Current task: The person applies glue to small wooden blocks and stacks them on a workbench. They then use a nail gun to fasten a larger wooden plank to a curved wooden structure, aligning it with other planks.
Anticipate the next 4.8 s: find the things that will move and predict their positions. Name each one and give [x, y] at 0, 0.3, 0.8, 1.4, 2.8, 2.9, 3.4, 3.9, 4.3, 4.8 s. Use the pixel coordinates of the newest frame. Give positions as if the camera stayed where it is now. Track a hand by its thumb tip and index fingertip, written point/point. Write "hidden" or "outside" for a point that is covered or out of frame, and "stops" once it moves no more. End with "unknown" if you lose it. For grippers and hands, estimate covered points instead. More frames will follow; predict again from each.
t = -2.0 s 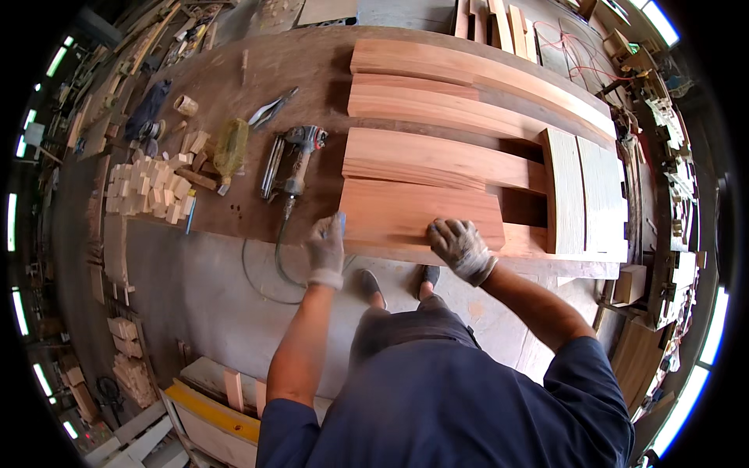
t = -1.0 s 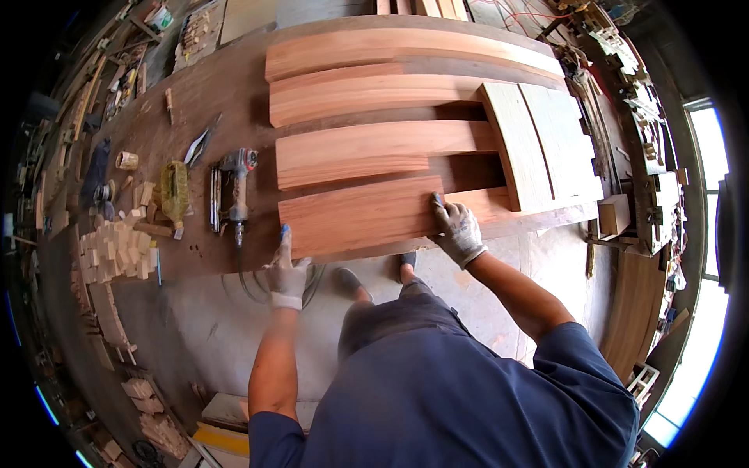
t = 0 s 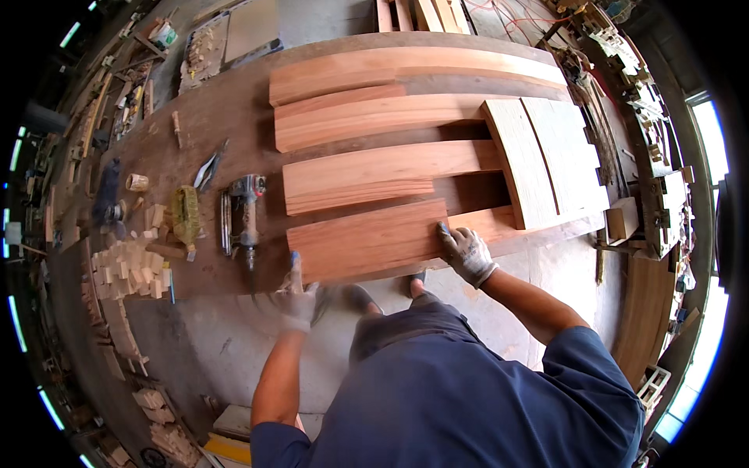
short reddish wooden plank: [369, 240] [368, 243] [372, 238] [361, 244] [361, 244] [361, 244] [358, 249] [353, 243] stops
pneumatic nail gun: [243, 213] [243, 213] [243, 213] [235, 209] [385, 202] [374, 198] [296, 222] [275, 212] [273, 214] [266, 224]
left hand: [314, 282]/[296, 254] [317, 288]/[300, 258] [303, 279]/[275, 249] [252, 229]/[237, 216] [327, 284]/[305, 254] [320, 282]/[305, 254] [320, 274]/[315, 250] [328, 271]/[313, 249] [333, 281]/[320, 248] [330, 281]/[316, 250]
right hand: [444, 253]/[439, 224] [447, 257]/[442, 228] [453, 261]/[451, 218] [444, 305]/[449, 280] [400, 223]/[401, 205] [388, 223]/[391, 207] [315, 239]/[325, 225] [301, 231]/[306, 213] [298, 229]/[299, 213] [287, 234]/[292, 218]

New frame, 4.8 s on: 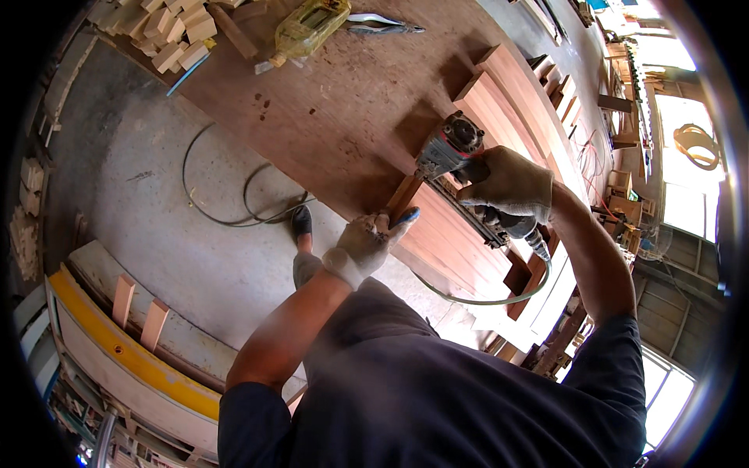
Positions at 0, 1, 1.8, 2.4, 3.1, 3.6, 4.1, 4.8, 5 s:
pneumatic nail gun: [461, 170] [438, 159] [433, 159] [415, 173] [410, 180] [407, 183] [401, 191] [426, 159] [425, 165]
left hand: [378, 239]/[414, 211] [386, 234]/[416, 209] [386, 233]/[416, 210] [392, 243]/[408, 217] [390, 232]/[404, 213] [386, 235]/[398, 212] [390, 240]/[400, 223] stops
right hand: [463, 198]/[473, 188] [440, 174]/[437, 166] [436, 173]/[438, 167] [419, 191]/[426, 191] [416, 198]/[420, 195] [410, 204]/[417, 198] [406, 210]/[417, 205] [424, 175]/[433, 173] [425, 179]/[434, 179]

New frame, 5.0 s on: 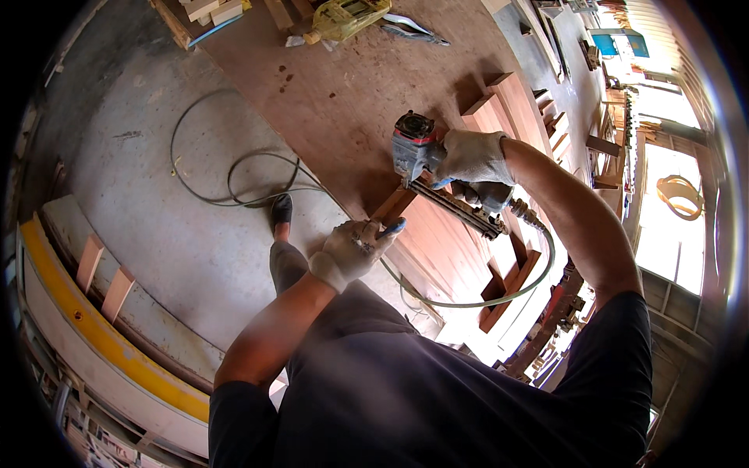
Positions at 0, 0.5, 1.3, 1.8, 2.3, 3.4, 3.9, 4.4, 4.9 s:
short reddish wooden plank: [441, 243] [442, 242] [426, 241] [423, 237] [424, 235] [432, 242] [440, 245] stops
pneumatic nail gun: [438, 167] [434, 168] [529, 328] [477, 338] [465, 346] [474, 320] [476, 324] stops
left hand: [386, 238]/[398, 223] [381, 243]/[399, 222] [400, 256]/[431, 243] [425, 286]/[471, 260] [429, 286]/[473, 259] [385, 214]/[360, 184] [402, 218]/[388, 186] [416, 214]/[396, 195] [413, 222]/[387, 181]
right hand: [435, 181]/[442, 183] [433, 184]/[438, 182] [518, 335]/[514, 335] [471, 351]/[467, 346] [460, 356]/[453, 354] [468, 322]/[469, 322] [475, 326]/[474, 322] stops

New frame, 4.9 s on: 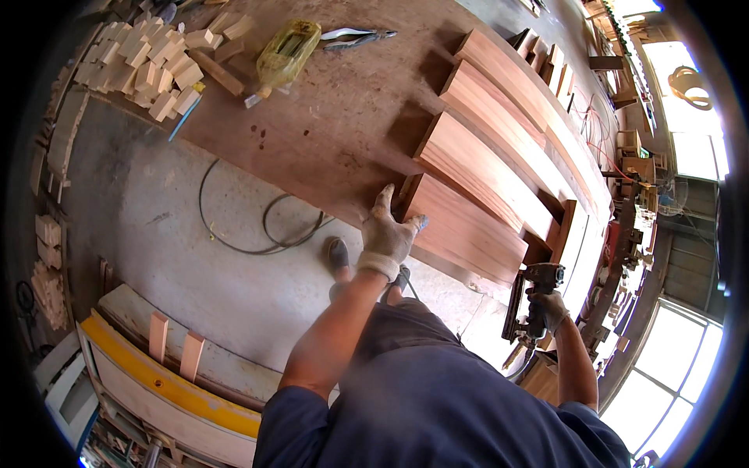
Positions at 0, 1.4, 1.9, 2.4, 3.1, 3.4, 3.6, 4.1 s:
short reddish wooden plank: [468, 229] [463, 234] [469, 237] [482, 241] stops
pneumatic nail gun: [534, 295] [521, 296] [512, 303] [511, 294] [501, 315] [504, 308] [511, 298] [508, 283]
left hand: [425, 219]/[389, 188] [466, 271]/[489, 242] [463, 267]/[488, 243] [469, 281]/[500, 241] [468, 271]/[505, 231] stops
right hand: [530, 297]/[531, 294] [519, 312]/[515, 310] [511, 321]/[508, 316] [510, 311]/[507, 305] [500, 333]/[498, 331] [503, 327]/[502, 321] [509, 316]/[508, 310] [506, 300]/[505, 293]

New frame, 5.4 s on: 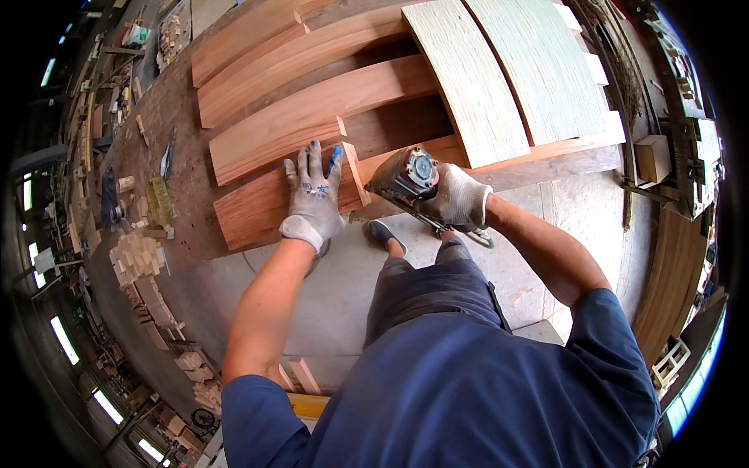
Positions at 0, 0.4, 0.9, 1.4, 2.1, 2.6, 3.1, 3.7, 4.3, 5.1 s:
pneumatic nail gun: [408, 180] [401, 158] [392, 144] [392, 144] [396, 158] [395, 158] [403, 171] [401, 171] [445, 181] [340, 226]
right hand: [414, 205]/[416, 196] [406, 183]/[407, 182] [386, 163]/[392, 166] [385, 162]/[392, 167] [401, 181]/[401, 179] [400, 181]/[401, 179] [406, 195]/[412, 193] [403, 195]/[411, 195] [447, 200]/[444, 194] [380, 234]/[379, 211]

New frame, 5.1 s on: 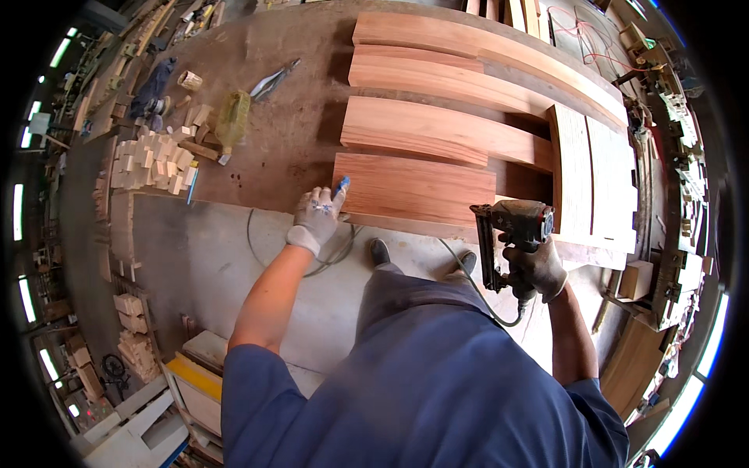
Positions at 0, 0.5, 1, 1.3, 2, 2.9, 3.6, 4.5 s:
pneumatic nail gun: [510, 234] [479, 210] [312, 141] [275, 150] [287, 138] stops
wooden plank with glue-coated face: [571, 171] [571, 171] [571, 171] [571, 171] [573, 177] [560, 177] [525, 125] [418, 125]
left hand: [346, 213]/[346, 180] [338, 212]/[346, 183] [344, 209]/[312, 173] [285, 197]/[266, 162] [323, 161]/[310, 138] [554, 115]/[539, 99] [454, 31]/[448, 40] [354, 94]/[339, 106]
right hand: [509, 254]/[507, 237] [477, 228]/[476, 209] [306, 147]/[306, 142] [331, 204]/[329, 201] [548, 242]/[583, 248] [527, 244]/[578, 243] [600, 195]/[583, 185] [476, 142]/[487, 168]

